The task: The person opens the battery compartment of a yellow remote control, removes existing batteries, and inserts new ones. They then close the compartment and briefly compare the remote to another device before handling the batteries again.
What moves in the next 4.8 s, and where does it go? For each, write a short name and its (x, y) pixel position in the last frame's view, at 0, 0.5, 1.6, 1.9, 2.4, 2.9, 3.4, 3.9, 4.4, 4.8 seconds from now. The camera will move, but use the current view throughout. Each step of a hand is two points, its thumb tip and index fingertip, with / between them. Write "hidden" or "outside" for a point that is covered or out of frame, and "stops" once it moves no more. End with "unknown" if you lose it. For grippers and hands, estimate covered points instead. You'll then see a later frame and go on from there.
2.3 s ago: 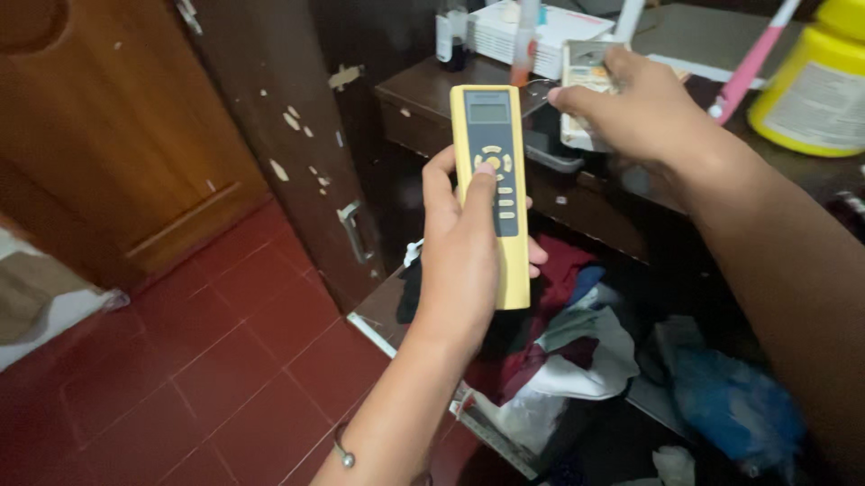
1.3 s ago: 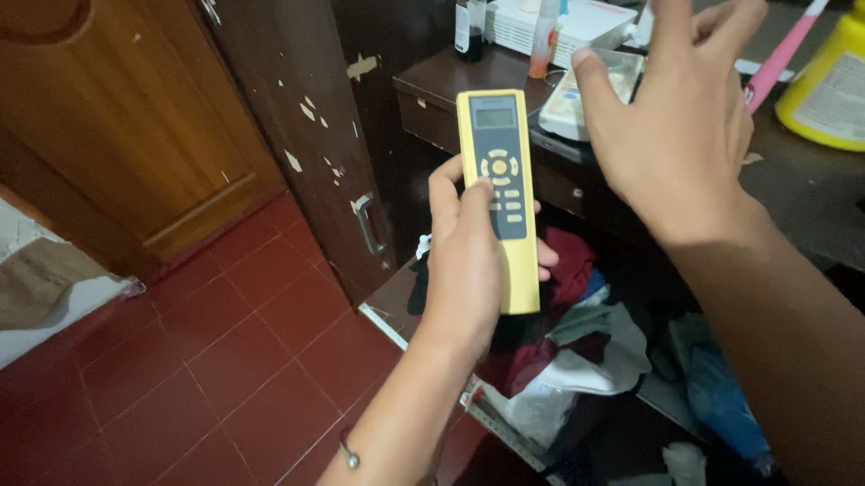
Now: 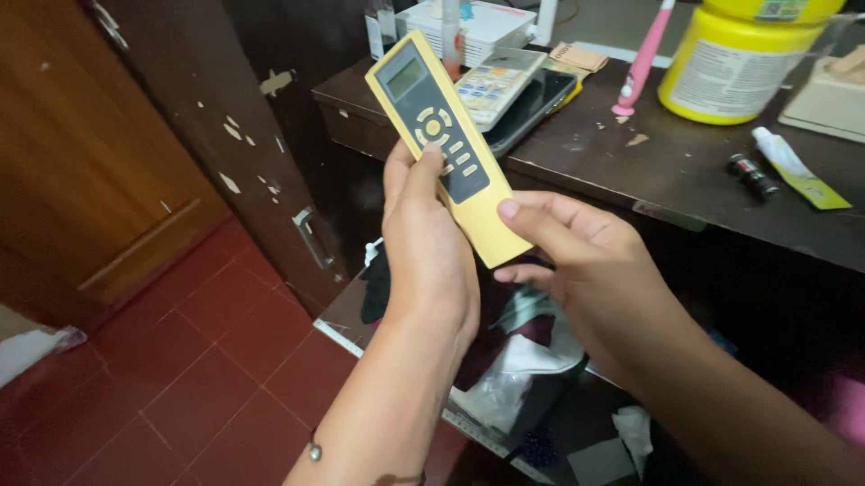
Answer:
yellow remote control: (449, 151) (534, 145) (653, 129) (643, 136) (704, 150) (744, 142) (771, 154) (844, 151) (806, 148) (808, 143)
black battery: (752, 175) (752, 175) (752, 175) (752, 175) (754, 174) outside outside outside outside outside
left hand: (425, 150)/(436, 120) (571, 167)/(556, 116) (722, 205)/(683, 114) (717, 197)/(668, 116) (778, 212)/(710, 139) (800, 188)/(764, 121) (841, 204)/(802, 149) outside outside/(836, 149) (864, 173)/outside
right hand: (512, 207)/(486, 213) (590, 237)/(614, 188) (731, 232)/(732, 207) (775, 198)/(742, 199) (759, 185)/(767, 155) outside (844, 256)/outside outside outside outside

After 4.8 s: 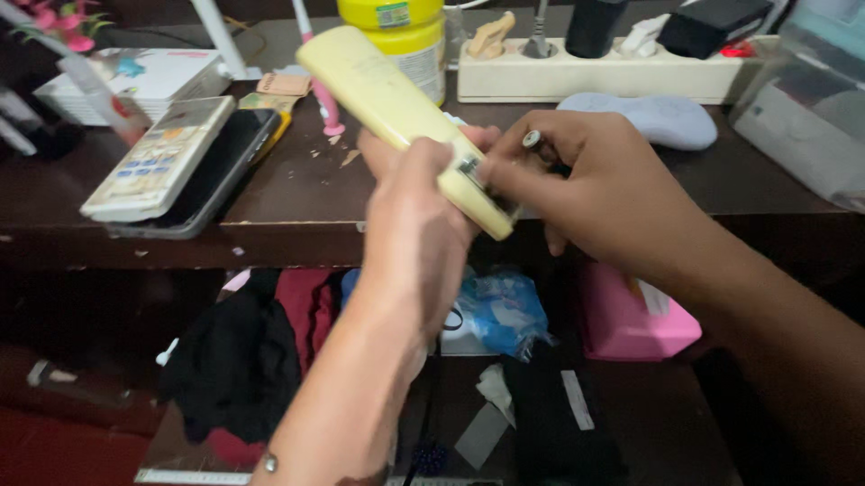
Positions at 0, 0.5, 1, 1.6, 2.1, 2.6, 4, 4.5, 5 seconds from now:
yellow remote control: (406, 128) (466, 104) (584, 112) (580, 97) (609, 117) (627, 112) (634, 102) (649, 99) (643, 103)
black battery: (537, 142) (620, 108) (706, 146) (747, 186) (788, 208) (708, 211) (704, 188) (705, 200) (687, 218)
left hand: (442, 145)/(479, 125) (541, 152)/(481, 79) (579, 121)/(640, 101) (606, 127)/(602, 67) (629, 150)/(618, 108) (651, 165)/(600, 69) (690, 190)/(650, 94) (708, 194)/(636, 60) (667, 182)/(639, 58)
right hand: (492, 170)/(496, 178) (619, 106)/(588, 90) (709, 150)/(705, 111) (677, 216)/(701, 197) (718, 243)/(702, 207) (683, 241)/(695, 199) (710, 218)/(696, 198) (715, 221)/(693, 205) (681, 213)/(645, 213)

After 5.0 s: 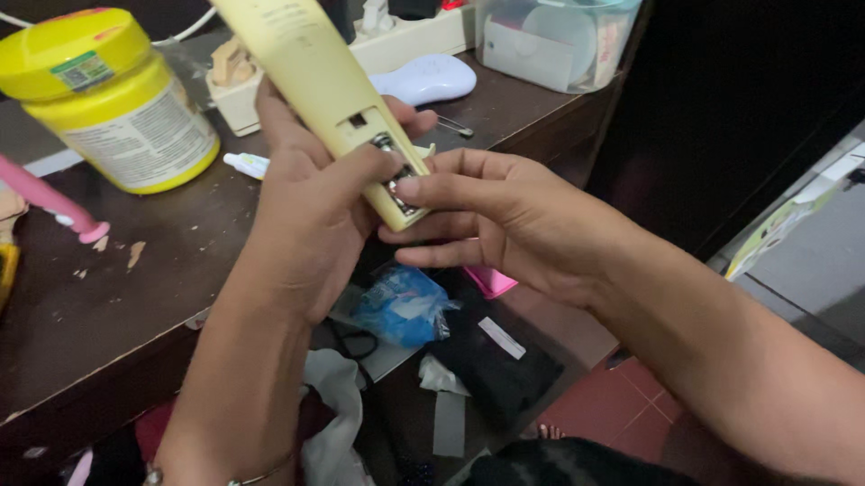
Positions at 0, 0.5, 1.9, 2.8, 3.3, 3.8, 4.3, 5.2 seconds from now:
yellow remote control: (328, 94) (312, 107) (347, 195) (383, 271) (377, 265) (354, 255) (242, 273) outside
left hand: (387, 155)/(307, 54) (381, 156)/(288, 66) (341, 197)/(341, 203) (312, 211)/(334, 225) (305, 217)/(330, 218) (260, 208)/(296, 209) (79, 274)/(149, 255) unknown
right hand: (415, 175)/(400, 185) (406, 170)/(388, 190) (404, 248)/(352, 290) (438, 323)/(408, 351) (437, 325)/(404, 345) (433, 307)/(400, 345) (368, 306)/(349, 352) outside

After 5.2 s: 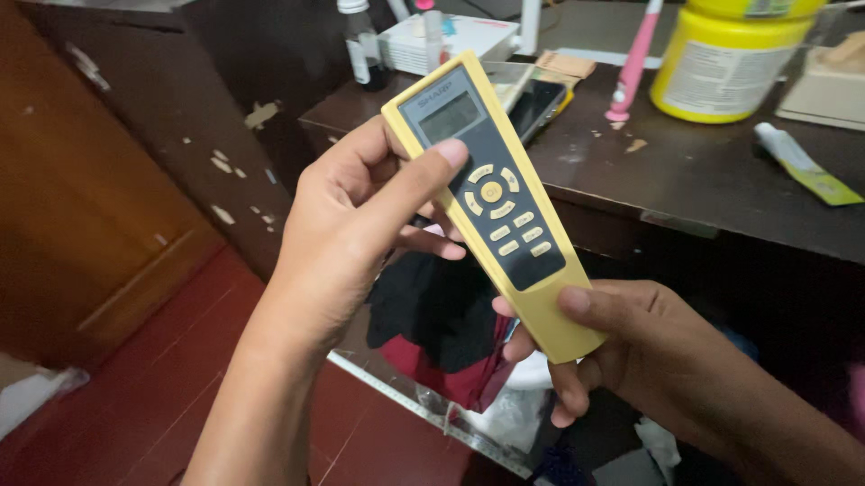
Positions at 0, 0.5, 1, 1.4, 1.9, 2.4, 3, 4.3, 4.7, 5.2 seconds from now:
yellow remote control: (496, 209) (425, 219) (427, 227) (441, 226) (473, 221) (578, 189) outside outside outside outside
left hand: (450, 151)/(458, 147) (367, 177)/(372, 172) (323, 153)/(375, 167) (336, 148)/(389, 165) (383, 136)/(433, 154) (549, 136)/(544, 143) outside/(860, 124) outside outside outside
right hand: (572, 289)/(512, 321) (509, 283)/(468, 326) (512, 285)/(469, 337) (521, 289)/(476, 335) (545, 289)/(491, 331) (642, 280)/(577, 307) outside outside outside outside

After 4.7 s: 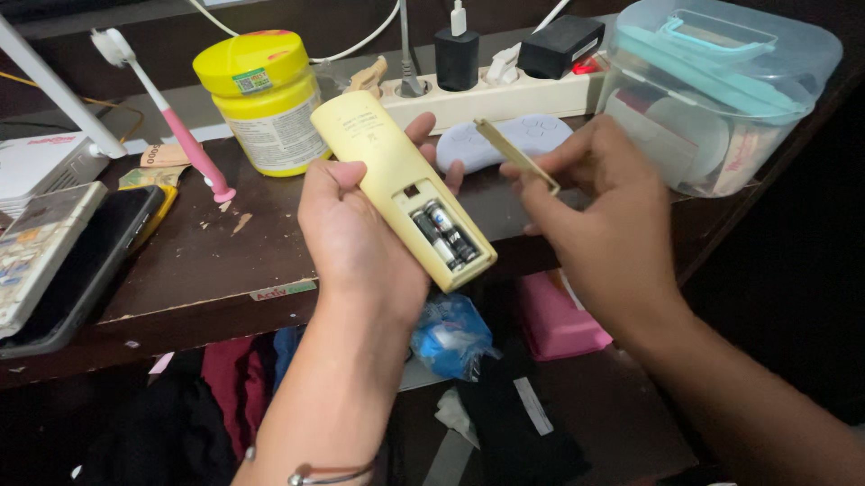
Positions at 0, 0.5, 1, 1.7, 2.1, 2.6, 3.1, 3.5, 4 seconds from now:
yellow remote control: (401, 189) (395, 171) (373, 163) (372, 156) (377, 152) (363, 145) (364, 141) stops
black battery: (435, 239) (437, 215) hidden hidden hidden hidden hidden hidden hidden
yellow battery cover: (516, 157) (474, 195) (432, 211) (431, 213) (430, 204) (425, 211) (435, 224) stops
left hand: (352, 162)/(399, 113) (349, 148)/(408, 114) (328, 139)/(395, 104) (321, 133)/(367, 86) (326, 128)/(384, 86) (321, 120)/(364, 72) (324, 117)/(376, 62) (326, 119)/(377, 65) (324, 126)/(363, 77)
right hand: (523, 181)/(541, 172) (508, 229)/(490, 171) (467, 268)/(447, 198) (468, 262)/(445, 200) (473, 250)/(444, 195) (477, 221)/(460, 220) (487, 238)/(468, 232) (494, 232)/(472, 231) (487, 237)/(472, 236)

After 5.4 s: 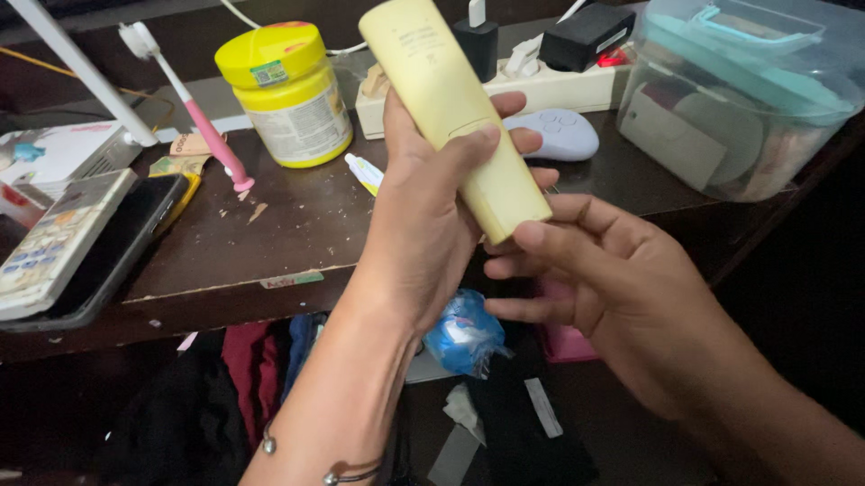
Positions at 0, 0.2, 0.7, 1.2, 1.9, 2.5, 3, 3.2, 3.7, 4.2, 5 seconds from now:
yellow remote control: (457, 119) (466, 118) (439, 120) (470, 124) (447, 178) (480, 250) (484, 251) (480, 250) (387, 260) (307, 276) (335, 228)
white remote control: (61, 240) (61, 240) (61, 240) (61, 240) (61, 240) (61, 240) (61, 240) (61, 240) (61, 240) (54, 218) (195, 229)
left hand: (484, 136)/(443, 62) (489, 128)/(464, 73) (489, 146)/(384, 71) (515, 149)/(379, 84) (474, 192)/(425, 119) (502, 262)/(453, 165) (511, 264)/(454, 160) (504, 267)/(448, 158) (344, 241)/(323, 183) (95, 229)/(10, 233) (241, 230)/(173, 209)
right hand: (537, 226)/(514, 215) (536, 219)/(516, 218) (489, 254)/(502, 177) (531, 238)/(515, 195) (521, 269)/(494, 253) (535, 270)/(460, 180) (544, 271)/(466, 175) (537, 264)/(465, 167) (406, 264)/(397, 248) (311, 282)/(312, 266) (343, 239)/(340, 226)

